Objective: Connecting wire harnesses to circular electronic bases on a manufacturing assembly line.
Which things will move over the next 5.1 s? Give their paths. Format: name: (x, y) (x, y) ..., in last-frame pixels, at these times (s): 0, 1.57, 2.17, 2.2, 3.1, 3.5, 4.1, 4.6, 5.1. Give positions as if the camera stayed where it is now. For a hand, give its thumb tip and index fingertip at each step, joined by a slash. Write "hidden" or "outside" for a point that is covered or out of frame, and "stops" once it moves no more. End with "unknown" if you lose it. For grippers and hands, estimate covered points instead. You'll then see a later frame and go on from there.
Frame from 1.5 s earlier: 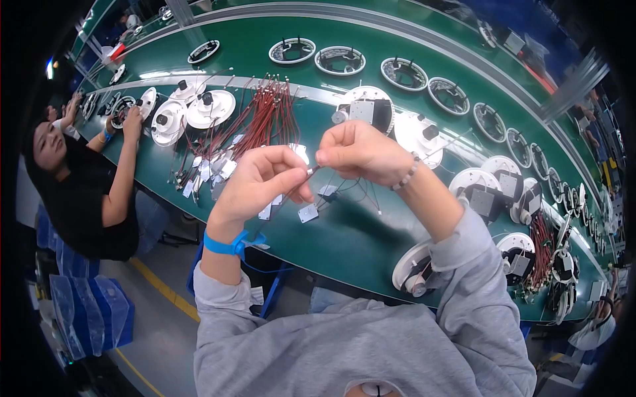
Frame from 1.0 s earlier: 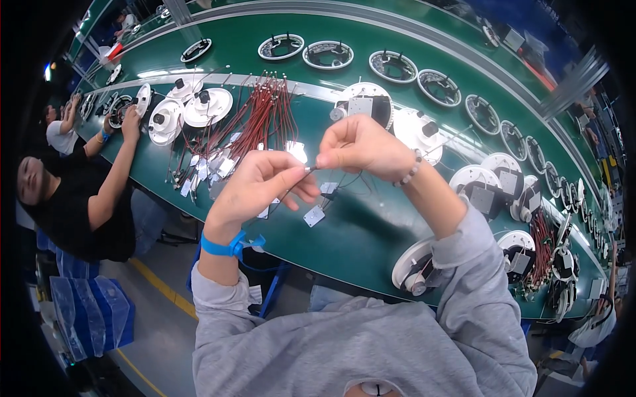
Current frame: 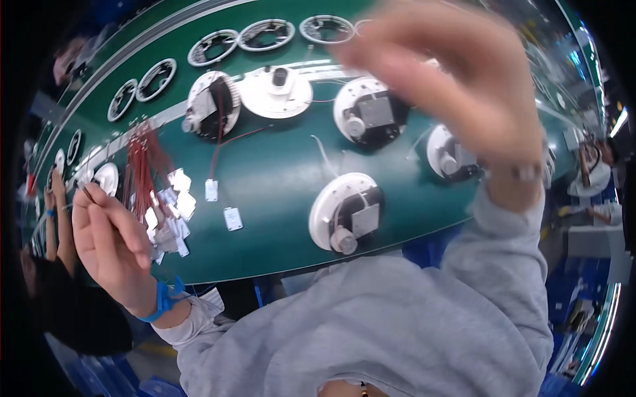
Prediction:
red wire harness with white board: (94, 197) (363, 154) (393, 175) (395, 176) (442, 213) (396, 204) (399, 198) (400, 185) (412, 194)
red wire harness with small green board: hidden (372, 178) (403, 191) (405, 192) (456, 214) (429, 210) (429, 198) (417, 191) (426, 192)
left hand: (93, 202)/(108, 183) (360, 122)/(370, 126) (385, 138)/(400, 91) (387, 142)/(400, 96) (308, 184)/(306, 123) (335, 192)/(351, 172) (341, 185)/(341, 189) (344, 184)/(352, 185) (338, 183)/(344, 188)
right hand: (390, 70)/(361, 59) (379, 215)/(387, 210) (403, 144)/(361, 116) (409, 143)/(365, 112) (456, 231)/(452, 213) (379, 199)/(376, 194) (369, 189)/(374, 184) (360, 184)/(367, 183) (370, 184)/(371, 184)

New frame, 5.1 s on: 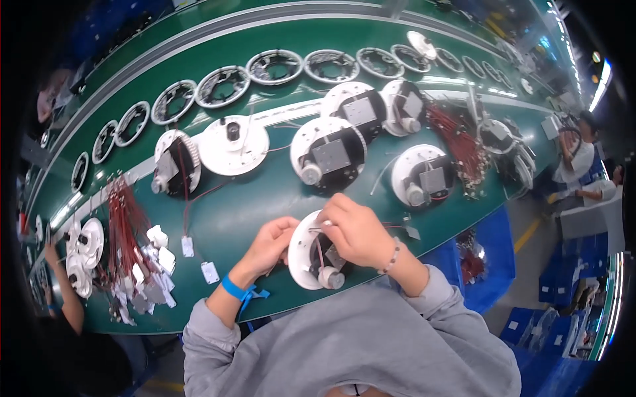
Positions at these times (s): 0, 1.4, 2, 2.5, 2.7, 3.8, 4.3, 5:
white round base with black motor plate: (318, 252) (314, 253) (306, 252) (325, 245) (328, 245) (311, 243) (306, 250) (302, 263)
red wire harness with white board: (373, 228) (381, 212) (381, 220) (350, 220) (345, 222) (270, 229) (262, 232) (135, 346)
red wire harness with small green board: (388, 223) (373, 205) (363, 210) (366, 189) (356, 197) (285, 229) (283, 230) hidden
left hand: (298, 226)/(306, 230) (287, 229)/(292, 223) (278, 231)/(285, 226) (298, 230)/(304, 224) (302, 233)/(309, 226) (236, 223)/(240, 222) (183, 226)/(168, 199) (278, 288)/(257, 287)
right hand: (327, 226)/(328, 225) (317, 228)/(323, 225) (309, 241)/(310, 234) (326, 229)/(327, 226) (324, 230)/(328, 227) (291, 221)/(286, 219) (310, 215)/(299, 214) (321, 222)/(314, 235)

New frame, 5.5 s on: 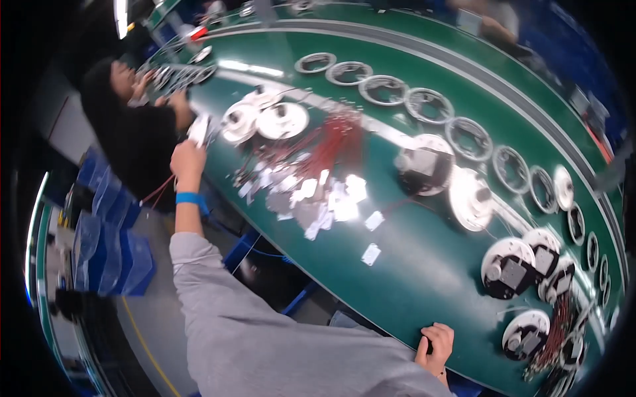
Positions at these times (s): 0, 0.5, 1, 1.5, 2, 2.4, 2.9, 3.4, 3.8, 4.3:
white round base with black motor plate: (200, 133) (232, 126) (257, 156) stops
white round base with black motor plate: (563, 188) (563, 188) (535, 168) (563, 155) (436, 297) (436, 282) (446, 294) stops
red wire harness with white board: (407, 194) (407, 194) (407, 194) (407, 194) (393, 199) (401, 195) (445, 197) (517, 321) (477, 346) (465, 322)
red wire harness with white board: (407, 202) (407, 202) (407, 202) (404, 198) (401, 193) (397, 177) (432, 189) (332, 157) hidden hidden
left hand: (203, 146)/(194, 149) (210, 142)/(206, 142) (175, 141)/(176, 126) (330, 174)/(334, 159) (385, 200)/(380, 193) (393, 196)/(387, 196) (441, 211)/(434, 216) (343, 156)/(334, 154) (477, 312)/(481, 306) (428, 249)/(410, 268)
right hand: (426, 337)/(427, 332) (512, 319)/(516, 311) (546, 194)/(546, 189) (590, 172)/(586, 165) (487, 298)/(475, 285) (471, 281)/(463, 275) (426, 266)/(435, 254) (510, 342)/(491, 348) (436, 335)/(437, 329) (548, 351)/(551, 342)

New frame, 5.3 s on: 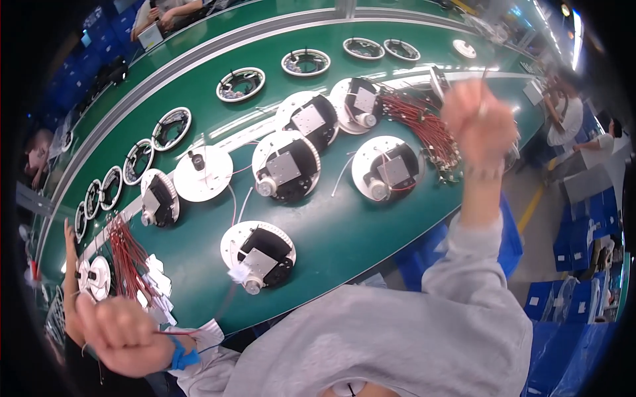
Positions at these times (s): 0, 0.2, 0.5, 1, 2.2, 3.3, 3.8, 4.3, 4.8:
white round base with black motor plate: (258, 255) (258, 255) (258, 255) (258, 255) (260, 247) (260, 254) (252, 251) (267, 237) (261, 239)
red wire harness with white board: (184, 332) (206, 310) (153, 325) (208, 333) (268, 226) (253, 224) (243, 225) (260, 197) (246, 219)
red wire harness with small green board: (479, 99) (215, 286) (204, 348) (198, 332) (261, 226) (236, 226) (226, 227) (256, 194) (243, 222)
left hand: (78, 308)/(99, 326) (148, 271)/(191, 233) (102, 344)/(158, 364) (211, 361)/(207, 306) (235, 231)/(243, 240) (238, 222)/(256, 227) (237, 221)/(253, 231) (247, 221)/(259, 217) (245, 231)/(254, 222)
right hand: (475, 103)/(470, 114) (306, 309)/(308, 303) (295, 335)/(294, 332) (255, 329)/(237, 317) (269, 227)/(274, 224) (260, 234)/(268, 230) (251, 234)/(257, 229) (271, 179)/(248, 162) (261, 216)/(262, 213)

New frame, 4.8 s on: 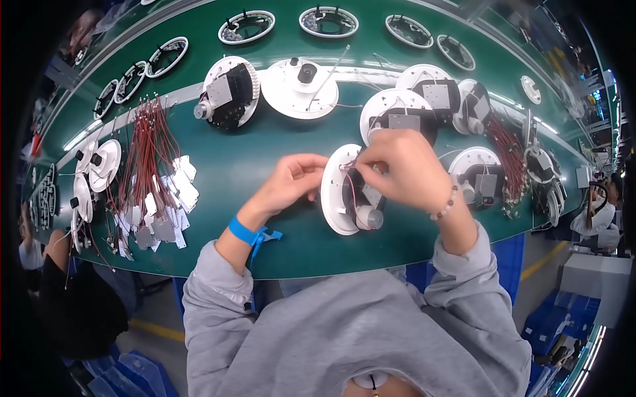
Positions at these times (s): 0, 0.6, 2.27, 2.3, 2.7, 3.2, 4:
white round base with black motor plate: (352, 191) (349, 197) (358, 220) (355, 219) (344, 208) (347, 210) (258, 215)
red wire harness with white board: (363, 165) hidden (302, 197) (299, 196) (287, 181) (287, 181) hidden
red wire harness with small green board: (358, 166) hidden (322, 186) (319, 184) (324, 171) (324, 171) hidden
left hand: (328, 173)/(339, 167) (328, 169)/(333, 165) (271, 166)/(275, 164) (267, 164)/(270, 161) (277, 187)/(311, 157) (318, 196)/(342, 169) (253, 238)/(253, 229)
right hand: (366, 167)/(367, 164) (335, 163)/(335, 155) (353, 186)/(342, 186) (349, 184)/(338, 184) (381, 213)/(394, 170) (373, 200)/(374, 192) (373, 233)/(373, 196)

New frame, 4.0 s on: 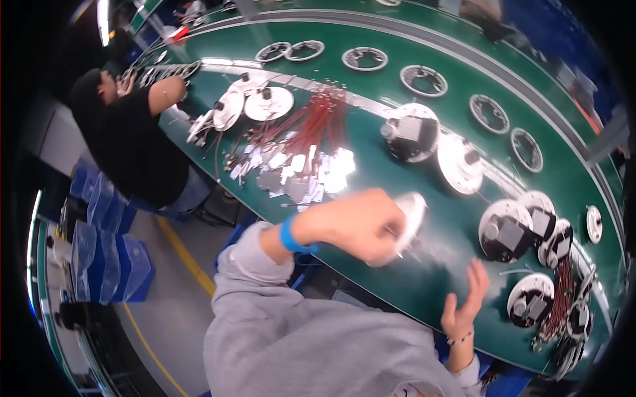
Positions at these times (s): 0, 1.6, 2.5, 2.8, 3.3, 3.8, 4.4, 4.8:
white round base with black motor plate: (399, 228) hidden (210, 122) (210, 122) (210, 122) hidden hidden hidden
white round base with black motor plate: (594, 224) (594, 224) (619, 209) (501, 275) (444, 257) (430, 268) (446, 276) (446, 276)
red wire harness with white board: hidden hidden hidden (320, 128) (326, 140) (282, 101) (324, 129) (370, 155)
left hand: (392, 240)/(392, 235) (319, 96)/(309, 78) (339, 148)/(321, 147) (333, 137)/(321, 138) (340, 149)/(330, 149) (278, 90)/(286, 93) (322, 112)/(322, 102) (341, 113)/(344, 112)
right hand: (454, 291)/(471, 266) (588, 228)/(587, 218) (623, 244)/(620, 239) (511, 301)/(509, 289) (461, 275)/(450, 273) (453, 280)/(459, 269) (541, 318)/(538, 330) (536, 333)/(535, 333)

